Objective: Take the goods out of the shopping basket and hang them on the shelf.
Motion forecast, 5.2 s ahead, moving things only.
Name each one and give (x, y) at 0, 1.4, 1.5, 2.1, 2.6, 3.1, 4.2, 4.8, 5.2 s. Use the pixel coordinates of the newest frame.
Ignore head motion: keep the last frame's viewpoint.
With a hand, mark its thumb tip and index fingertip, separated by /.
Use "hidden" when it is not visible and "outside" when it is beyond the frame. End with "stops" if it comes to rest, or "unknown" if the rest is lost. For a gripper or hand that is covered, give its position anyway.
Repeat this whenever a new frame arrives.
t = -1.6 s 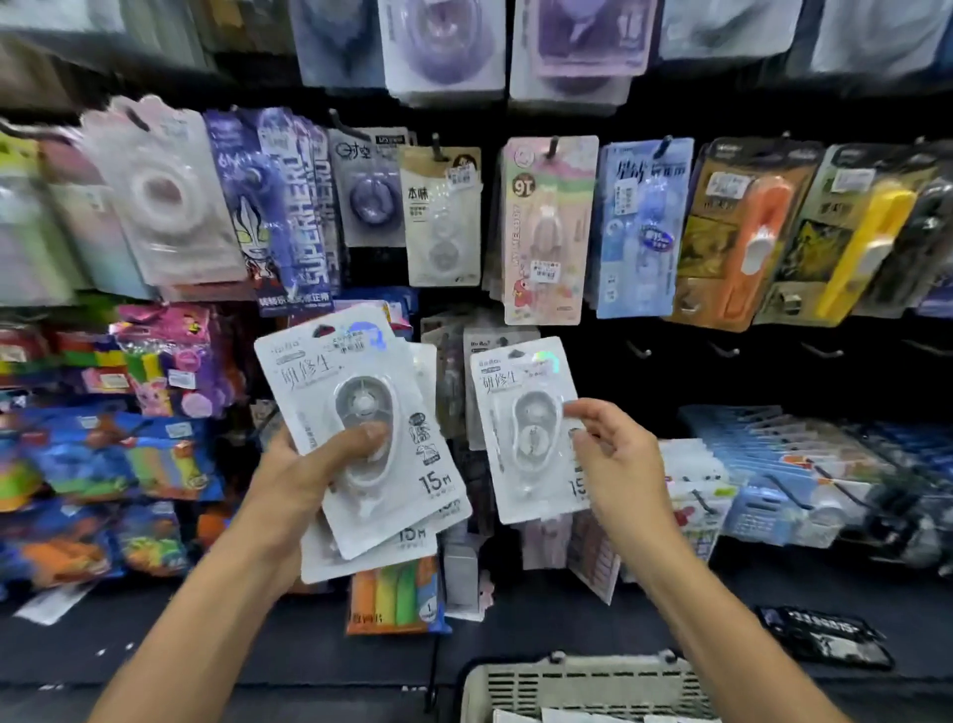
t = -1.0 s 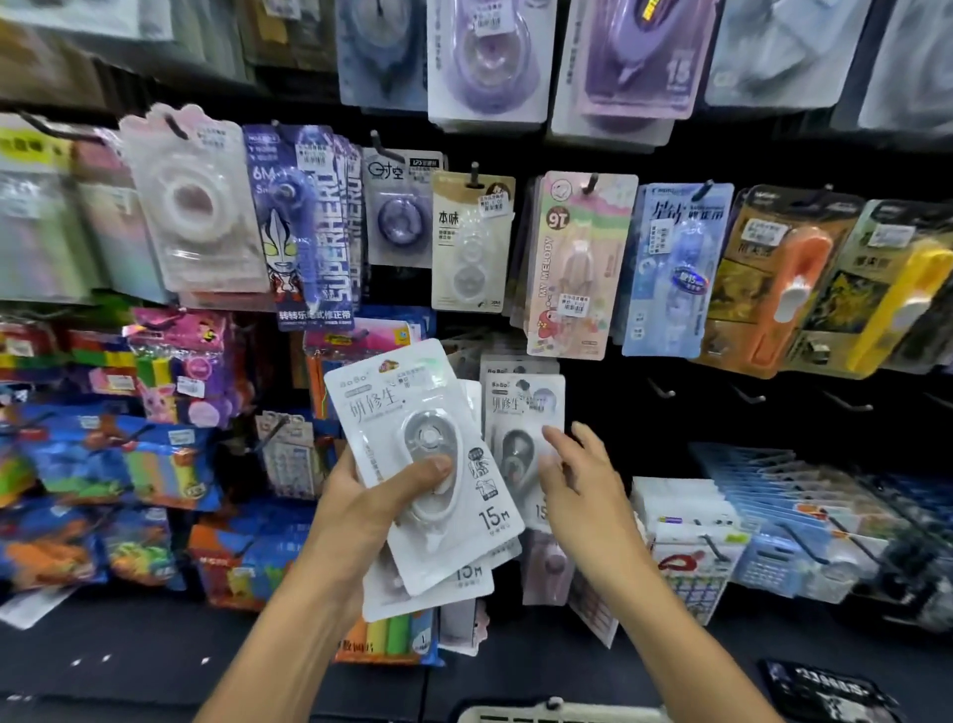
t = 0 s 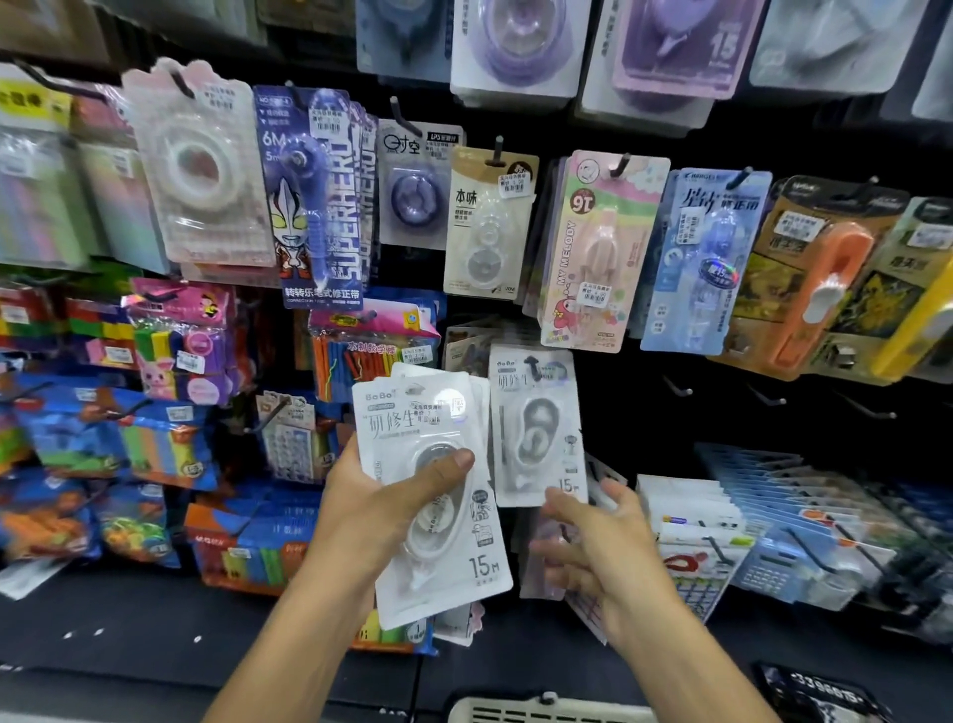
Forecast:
white correction tape pack: (432, 496) (532, 443) (545, 424) (545, 424) hidden hidden hidden hidden hidden
white correction tape pack: hidden (417, 479) (417, 480) (484, 487) (690, 465) (698, 410) (643, 413) (612, 445) (612, 445)
white correction tape pack: hidden hidden hidden hidden (545, 467) (597, 469) (516, 436) (513, 451) (513, 451)
left hand: (470, 468)/(438, 430) (447, 464)/(420, 422) (451, 462)/(425, 418) (536, 487)/(497, 444) (572, 457)/(559, 430) (635, 458)/(627, 435) (579, 487)/(566, 418) (611, 640)/(606, 603) outside
right hand: (546, 489)/(580, 467) (532, 456)/(555, 457) (540, 483)/(569, 445) (529, 486)/(525, 462) (702, 459)/(712, 453) (686, 457)/(701, 435) (647, 376)/(659, 372) (651, 619)/(634, 633) outside

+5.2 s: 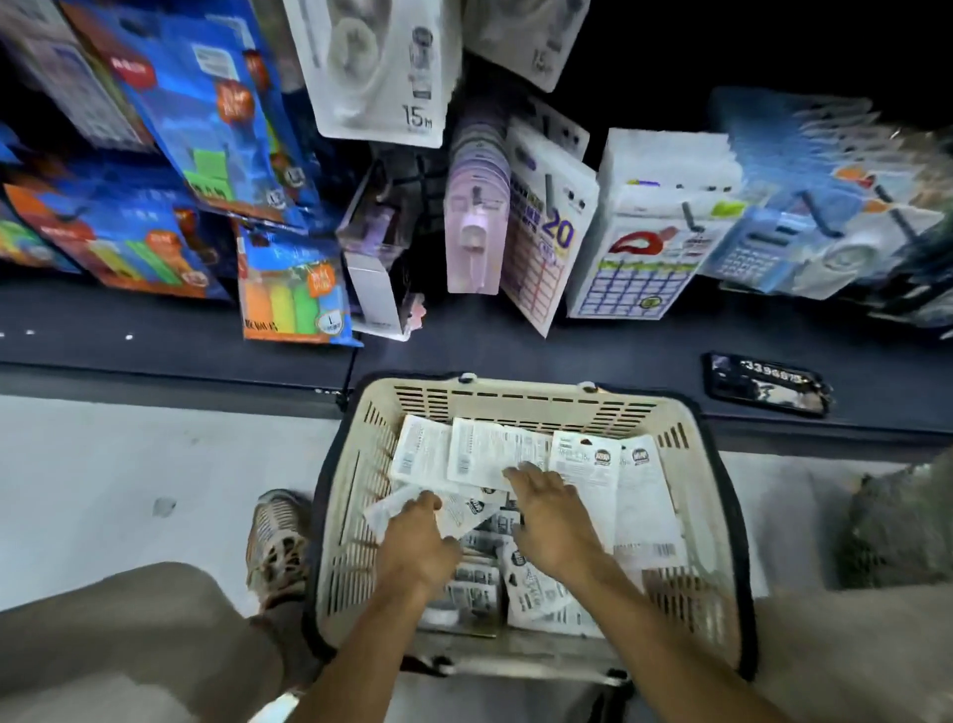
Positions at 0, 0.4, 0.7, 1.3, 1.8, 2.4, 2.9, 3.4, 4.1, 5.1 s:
stack of white correction tape packs: (454, 477) (451, 455) (461, 462) (500, 467) (459, 523) (452, 507) (444, 512) (451, 502) (327, 116) (379, 88)
white correction tape pack: (584, 484) (569, 507) (573, 494) (561, 482) (550, 475) (527, 476) (468, 515) (478, 499) outside hidden
white correction tape pack: (648, 502) (648, 502) (648, 502) (648, 502) (648, 502) (648, 502) (603, 501) (595, 479) outside outside
left hand: (446, 545)/(443, 509) (465, 498)/(516, 444) (460, 477)/(488, 428) (495, 481)/(497, 462) (451, 496)/(445, 504) (443, 476)/(426, 478) (489, 515)/(448, 510) (506, 490)/(447, 470) (370, 59)/(341, 26) outside
right hand: (526, 524)/(512, 462) (546, 494)/(537, 456) (553, 501)/(617, 466) (504, 506)/(589, 465) (491, 498)/(568, 457) (540, 502)/(532, 475) (549, 523)/(578, 479) (622, 491)/(599, 472) outside (497, 70)/(521, 37)

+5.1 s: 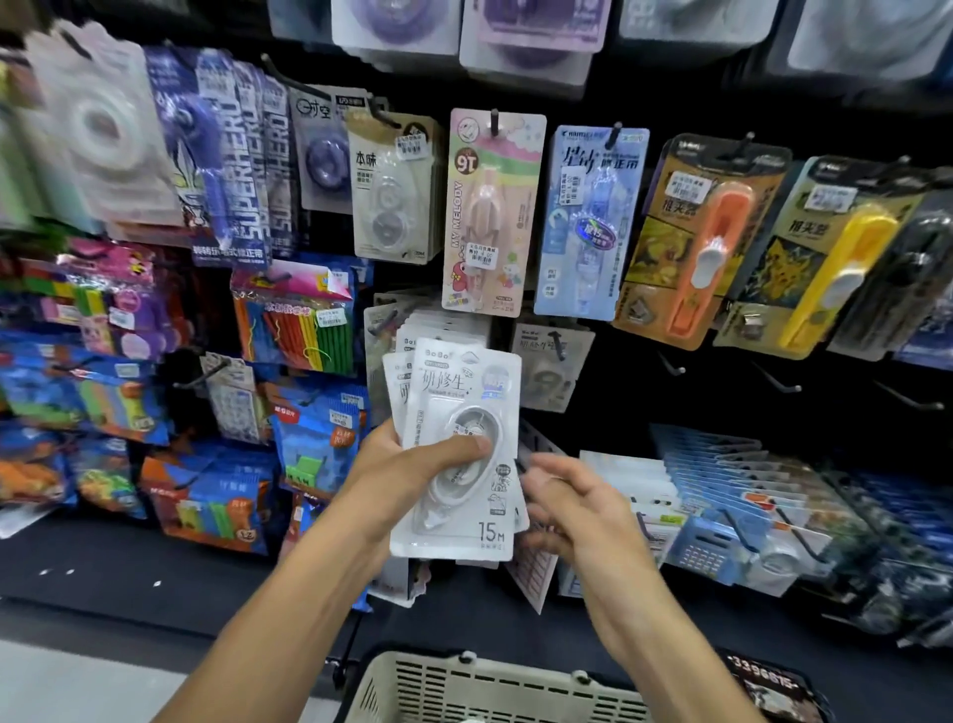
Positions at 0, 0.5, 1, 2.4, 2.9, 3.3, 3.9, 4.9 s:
stack of white correction tape packs: (439, 455) (443, 451) (456, 457) (435, 394) (436, 395) (439, 396) (417, 402) (417, 402)
white correction tape pack with price sticker: hidden (566, 435) hidden (551, 426) (556, 440) (544, 374) (529, 369) (529, 369)
left hand: (492, 447)/(470, 421) (455, 416)/(452, 409) (476, 417)/(461, 405) (452, 447)/(453, 406) (455, 471)/(463, 403) (456, 470)/(467, 403) outside outside
right hand: (509, 486)/(520, 465) (606, 447)/(602, 459) (517, 471)/(518, 459) (576, 467)/(563, 457) (583, 471)/(566, 456) (567, 413)/(552, 390) outside outside

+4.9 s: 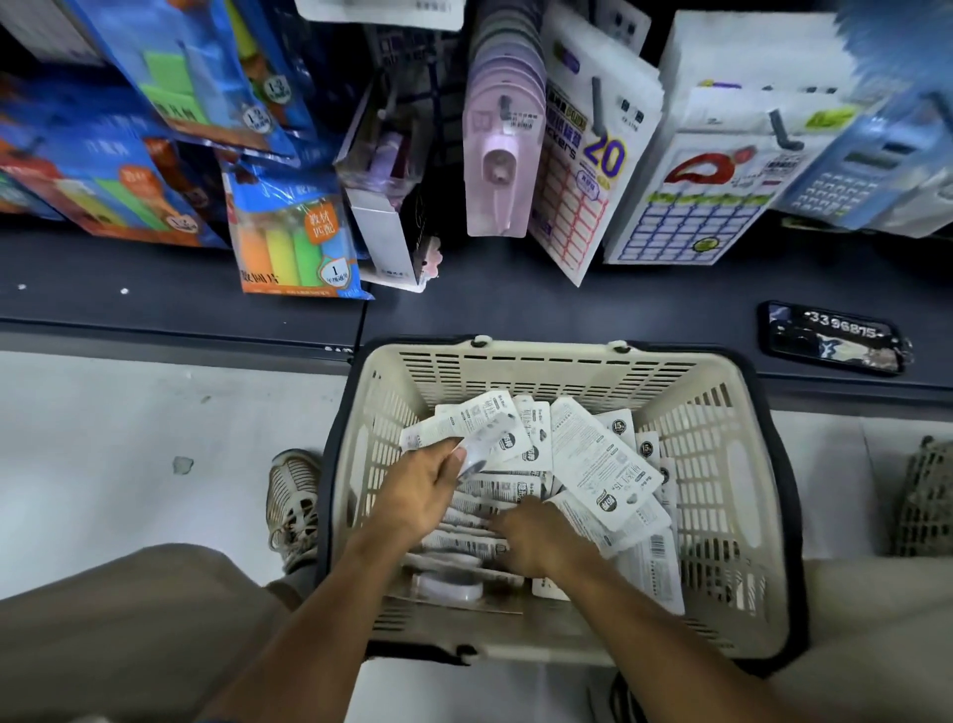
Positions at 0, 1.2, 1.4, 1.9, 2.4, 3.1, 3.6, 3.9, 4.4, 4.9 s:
white correction tape pack: (476, 447) (488, 560) (478, 554) (463, 546) (557, 355) (580, 209) (562, 222) (562, 218) (592, 178) outside
yellow correction tape pack: hidden (541, 482) (503, 474) (515, 483) (889, 47) outside hidden hidden hidden hidden
yellow correction tape pack: hidden (502, 480) (503, 455) (503, 394) (595, 19) hidden hidden outside outside hidden
yellow correction tape pack: hidden hidden hidden hidden hidden (688, 124) outside outside outside outside
left hand: (462, 446)/(465, 454) (521, 467)/(522, 472) (535, 465)/(517, 472) (516, 471)/(498, 464) (764, 149)/(657, 102) unknown
right hand: (497, 548)/(490, 523) (530, 452)/(530, 468) (500, 462)/(501, 451) (613, 507)/(619, 472) (816, 160)/(817, 110) outside unknown

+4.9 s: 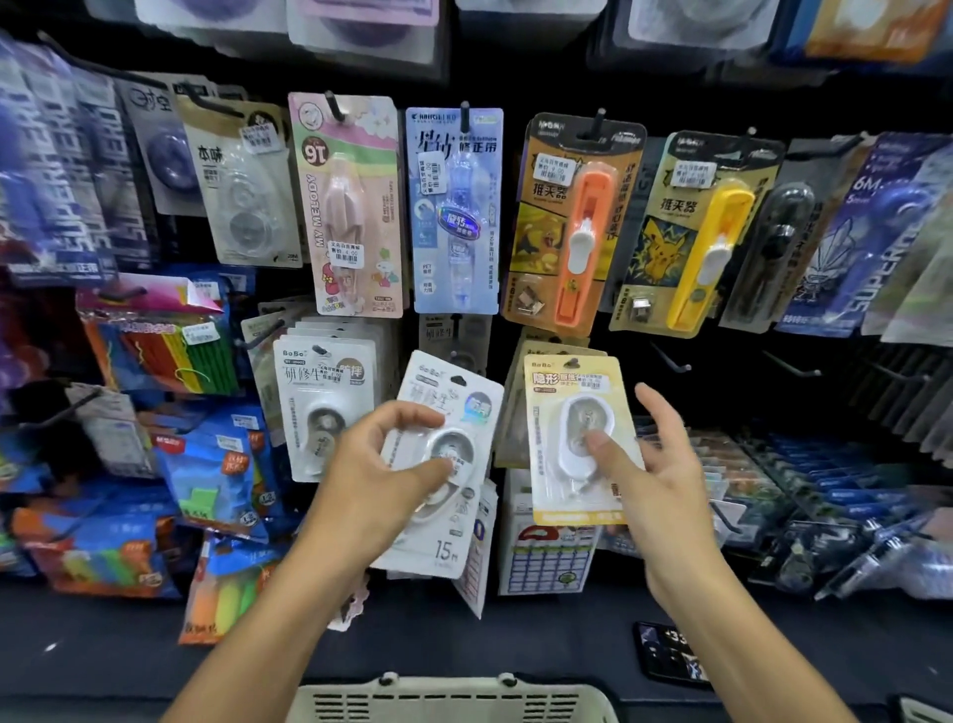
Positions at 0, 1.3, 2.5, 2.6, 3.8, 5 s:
white correction tape pack: (439, 465) (462, 358) stops
yellow correction tape pack: (581, 438) (548, 383) stops
white correction tape pack: hidden hidden outside outside (442, 716) (519, 578)
left hand: (450, 463)/(445, 427) (370, 703)/(387, 689) outside outside (407, 644)/(435, 633) (373, 697)/(423, 695)
right hand: (593, 425)/(618, 391) outside outside outside (459, 646)/(441, 640) (536, 569)/(544, 543)

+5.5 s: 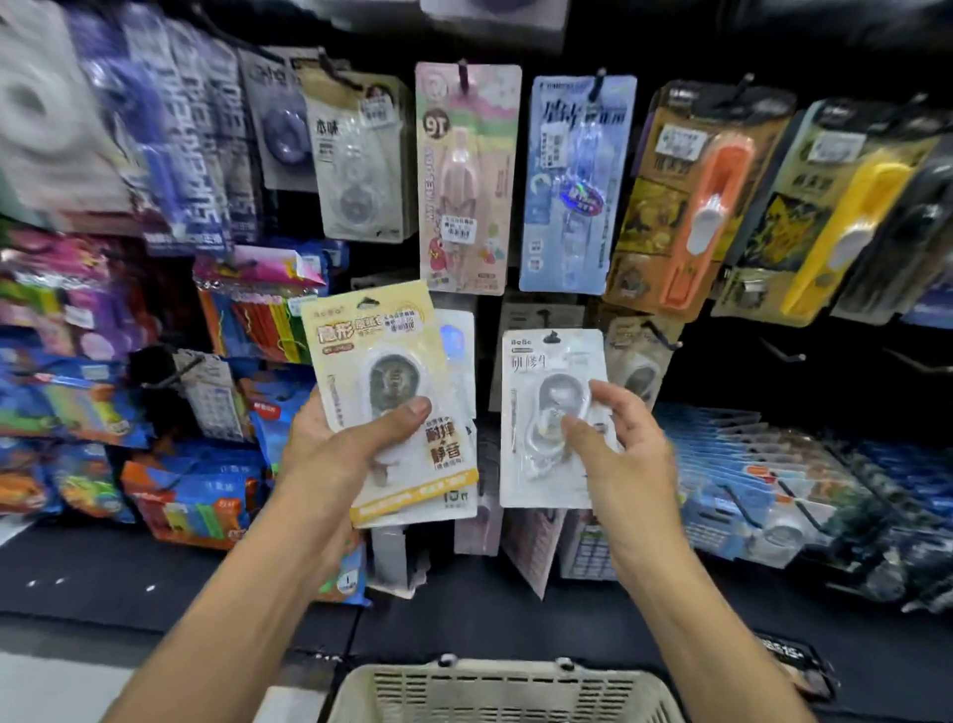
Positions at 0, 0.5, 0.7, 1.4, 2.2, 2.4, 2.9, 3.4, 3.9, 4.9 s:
white correction tape pack: (554, 419) (497, 449) (518, 413) (531, 386) (544, 359) (544, 359) (544, 359) hidden hidden hidden
yellow correction tape pack: (390, 400) (442, 404) (415, 398) (559, 422) (648, 379) (634, 359) (634, 359) hidden hidden hidden
left hand: (437, 418)/(399, 370) (444, 390)/(442, 365) (429, 389)/(422, 369) (544, 414)/(533, 400) (477, 443)/(472, 376) (495, 478)/(488, 408) outside outside outside outside
right hand: (561, 412)/(578, 378) (512, 437)/(494, 430) (553, 428)/(537, 432) (586, 440)/(578, 426) (656, 445)/(663, 396) (633, 533)/(632, 503) outside outside outside outside

